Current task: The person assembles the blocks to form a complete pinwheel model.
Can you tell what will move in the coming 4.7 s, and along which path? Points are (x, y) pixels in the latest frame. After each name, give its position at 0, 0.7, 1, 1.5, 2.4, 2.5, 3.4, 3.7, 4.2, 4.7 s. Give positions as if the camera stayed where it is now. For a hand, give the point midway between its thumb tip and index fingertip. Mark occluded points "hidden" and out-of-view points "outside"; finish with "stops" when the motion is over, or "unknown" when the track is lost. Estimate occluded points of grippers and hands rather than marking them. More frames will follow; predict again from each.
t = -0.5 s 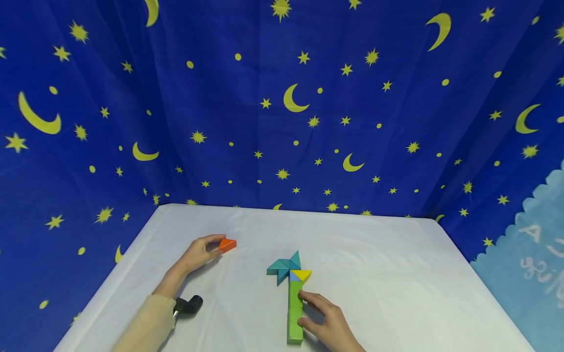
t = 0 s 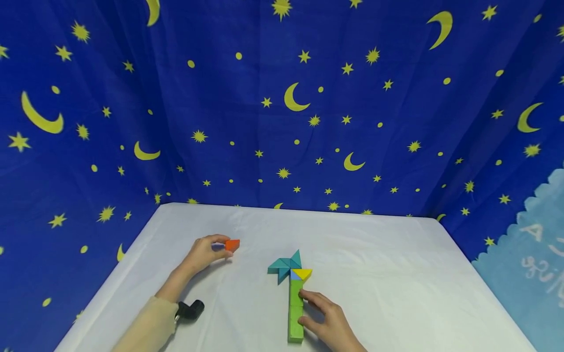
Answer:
orange triangular block: (232, 245) (231, 249) (234, 247) (271, 270) (281, 296) (281, 296) (284, 290) (285, 285) stops
left hand: (228, 247) (226, 252) (231, 252) (266, 275) (279, 301) (279, 299) (282, 295) (285, 290) (287, 284) (280, 279)

